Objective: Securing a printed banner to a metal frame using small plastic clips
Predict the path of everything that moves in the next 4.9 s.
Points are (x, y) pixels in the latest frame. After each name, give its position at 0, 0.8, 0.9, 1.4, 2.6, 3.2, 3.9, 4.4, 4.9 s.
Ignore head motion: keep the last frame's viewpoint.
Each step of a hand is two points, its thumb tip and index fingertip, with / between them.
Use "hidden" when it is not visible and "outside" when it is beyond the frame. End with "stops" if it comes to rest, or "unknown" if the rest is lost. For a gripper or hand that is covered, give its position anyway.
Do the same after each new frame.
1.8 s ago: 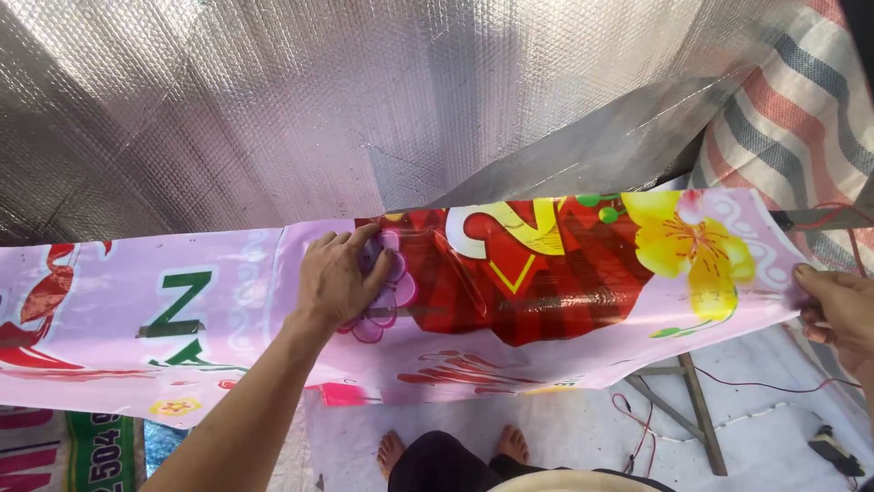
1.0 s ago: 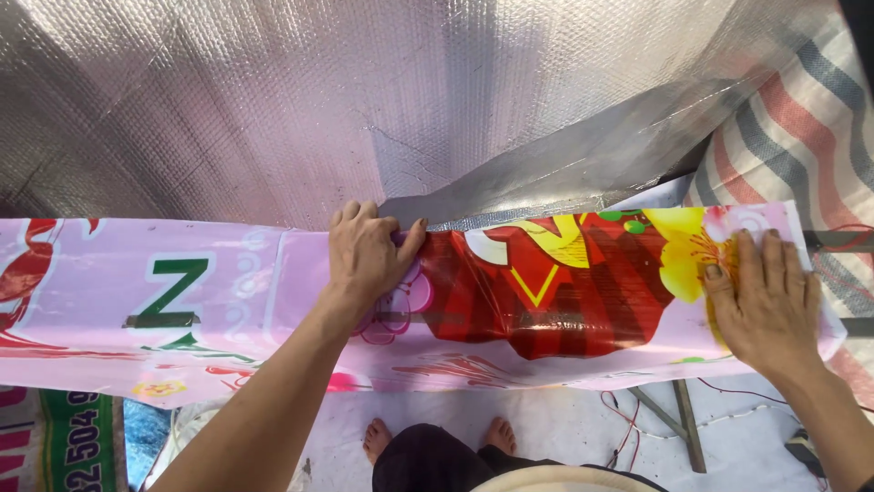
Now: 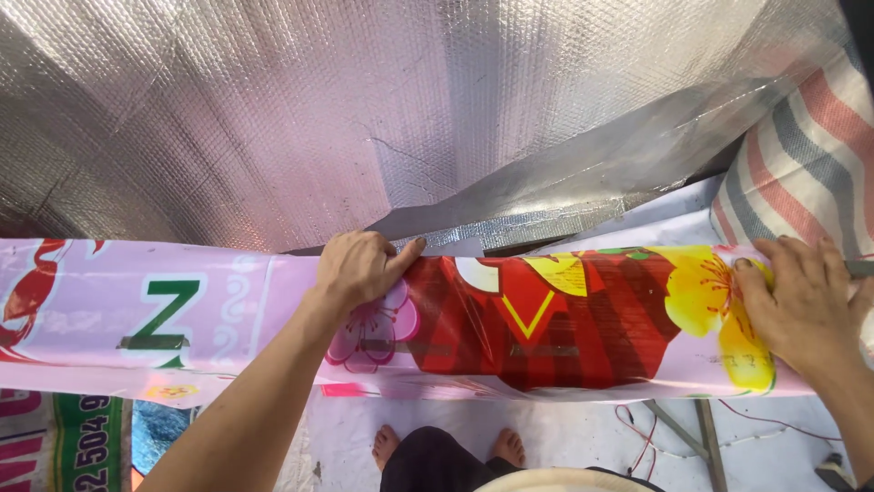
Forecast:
pink printed banner: (262, 328) (261, 343) (256, 347) (266, 337) (210, 319) (31, 331) outside outside outside
left hand: (419, 243)/(374, 278) (424, 242)/(389, 265) (419, 242)/(391, 261) (259, 232)/(254, 233) (43, 269)/(43, 270) outside outside outside outside
right hand: (743, 262)/(759, 245) (534, 277)/(540, 241) (447, 298)/(460, 249) (393, 313)/(411, 257) (41, 292)/(77, 249) (11, 292)/(65, 265) (1, 300)/(48, 274) (1, 298)/(15, 260) outside/(6, 274)

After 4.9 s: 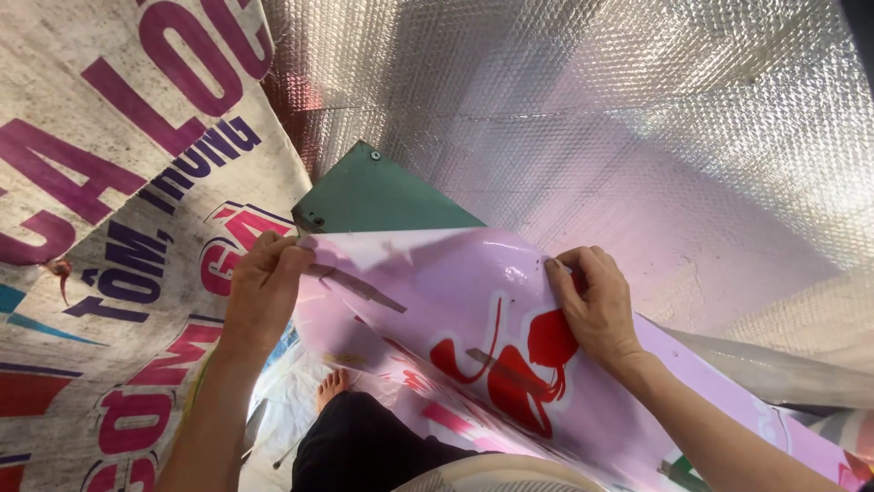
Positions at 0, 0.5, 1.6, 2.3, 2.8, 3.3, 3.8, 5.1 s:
pink printed banner: (669, 417) (666, 403) (639, 403) (616, 380) (612, 370) (596, 357) (608, 366) (634, 355)
left hand: (307, 251)/(318, 275) (322, 221)/(325, 245) (335, 194)/(325, 209) (345, 184)/(333, 187) (349, 188)/(338, 185) (342, 169)/(330, 157) (373, 140)/(345, 147) (379, 139)/(378, 136)
right hand: (550, 264)/(555, 268) (586, 228)/(582, 257) (400, 284)/(424, 219) (396, 270)/(417, 211) (372, 243)/(396, 190) (355, 229)/(378, 176) (356, 230)/(377, 174) (405, 218)/(413, 181)

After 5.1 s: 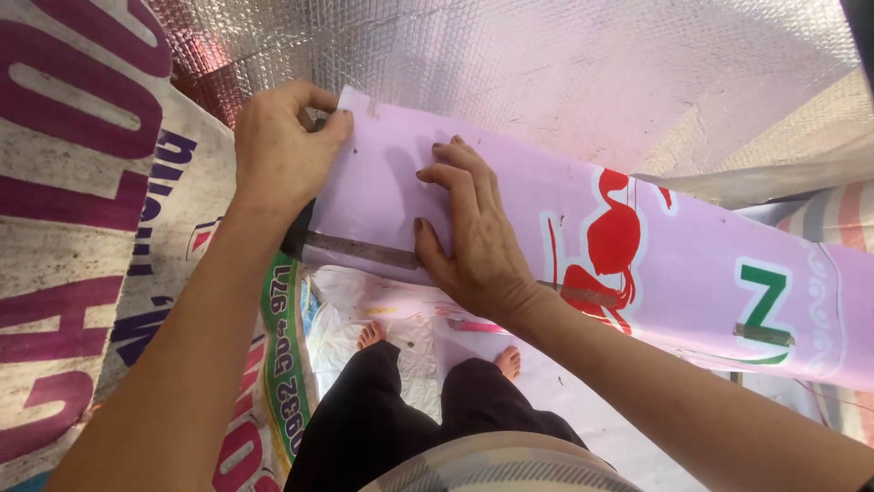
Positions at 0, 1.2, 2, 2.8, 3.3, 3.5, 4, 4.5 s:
pink printed banner: (751, 314) (823, 307) (826, 259) (830, 294) (841, 305) (837, 310) (841, 309) (848, 307)
left hand: (346, 117)/(341, 111) (371, 119)/(322, 63) (588, 233)/(614, 253) (670, 216)/(646, 195) (676, 225)/(648, 190) (696, 217)/(674, 183) (723, 223)/(705, 205) (728, 206)/(724, 202)
right hand: (429, 223)/(425, 177) (632, 274)/(641, 249) (655, 261)/(734, 214) (667, 272)/(698, 248) (755, 290)/(764, 272) (740, 293)/(757, 278) stops

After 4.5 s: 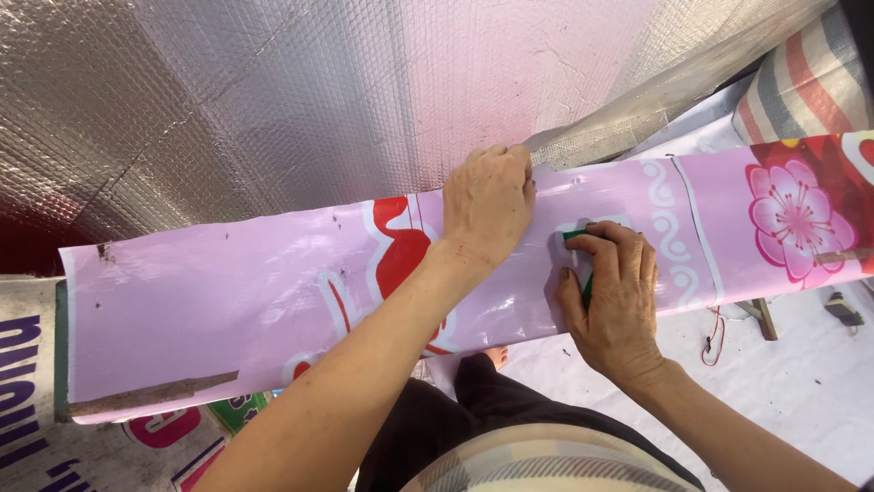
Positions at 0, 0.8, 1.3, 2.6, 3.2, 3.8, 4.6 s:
pink printed banner: (669, 253) (669, 249) (673, 245) (660, 286) (647, 299) (657, 284) (667, 282)
left hand: (527, 185)/(518, 183) (574, 224)/(582, 223) (518, 173)/(538, 169) (554, 242)/(560, 207) (565, 241)/(573, 213) (560, 238)/(572, 217) (576, 241)/(577, 219)
right hand: (565, 270)/(574, 247) (573, 267)/(594, 255) (574, 267)/(572, 236) (564, 405)/(553, 379) outside (817, 396)/(808, 376) (568, 219)/(563, 208)

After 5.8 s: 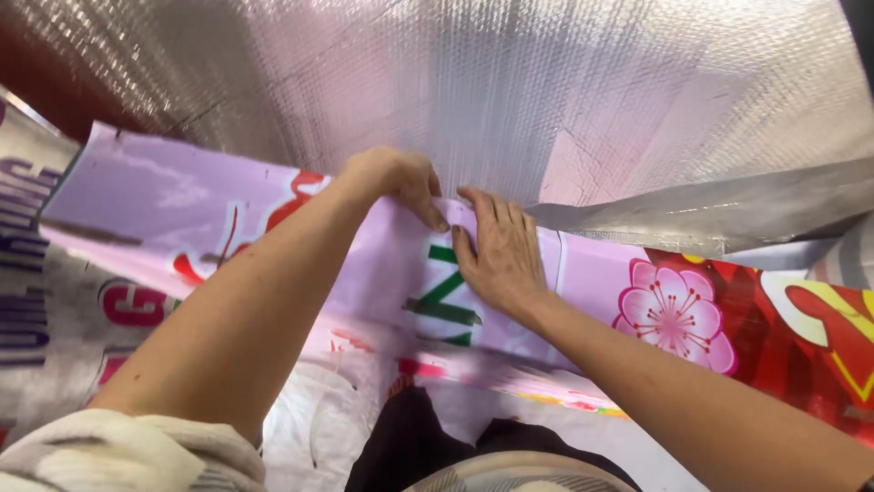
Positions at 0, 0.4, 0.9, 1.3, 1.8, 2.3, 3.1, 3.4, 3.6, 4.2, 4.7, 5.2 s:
pink printed banner: (519, 321) (506, 304) (507, 308) (512, 303) (499, 302) (505, 305) (505, 319) (505, 314) (503, 315) (509, 314) (498, 310) (498, 310)
left hand: (441, 237)/(436, 199) (426, 240)/(435, 206) (436, 223)/(440, 210) (436, 231)/(434, 218) (428, 231)/(420, 224) (431, 226)/(436, 214) (431, 232)/(438, 216) (428, 232)/(439, 217) (429, 232)/(439, 217) (435, 231)/(440, 216) (424, 203)/(438, 196) (417, 211)/(431, 195)
right hand: (458, 233)/(460, 192) (451, 222)/(454, 211) (432, 278)/(434, 244) (432, 276)/(434, 243) (431, 273)/(431, 239) (431, 277)/(432, 235) (421, 270)/(435, 230) (418, 269)/(433, 232) (416, 272)/(429, 235) (421, 271)/(432, 237) (419, 265)/(438, 236) (411, 237)/(426, 226)

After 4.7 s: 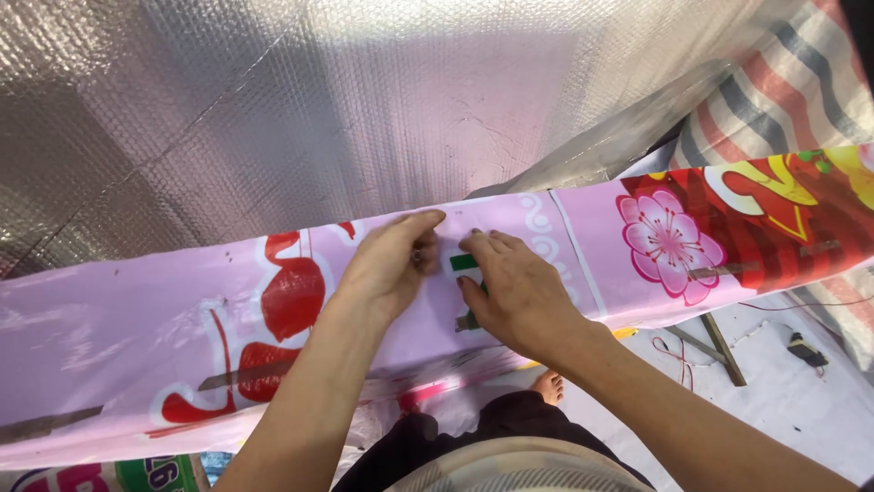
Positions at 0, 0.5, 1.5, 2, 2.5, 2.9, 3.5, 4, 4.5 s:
small plastic clip: hidden (429, 236) (450, 234) hidden hidden hidden (481, 238) (466, 247) hidden
left hand: (437, 220)/(442, 209) (423, 233)/(427, 213) (417, 231)/(424, 210) (428, 216)/(438, 209) (452, 245)/(424, 214) (449, 255)/(442, 233) (447, 243)/(445, 216) (441, 238)/(443, 216) (451, 251)/(447, 244)
right hand: (461, 282)/(463, 247) (443, 258)/(451, 241) (454, 244)/(462, 239) (472, 262)/(477, 257) (473, 262)/(477, 258) (472, 263)/(477, 259) (482, 245)/(486, 239) (475, 251)/(471, 246) (472, 258)/(470, 255)

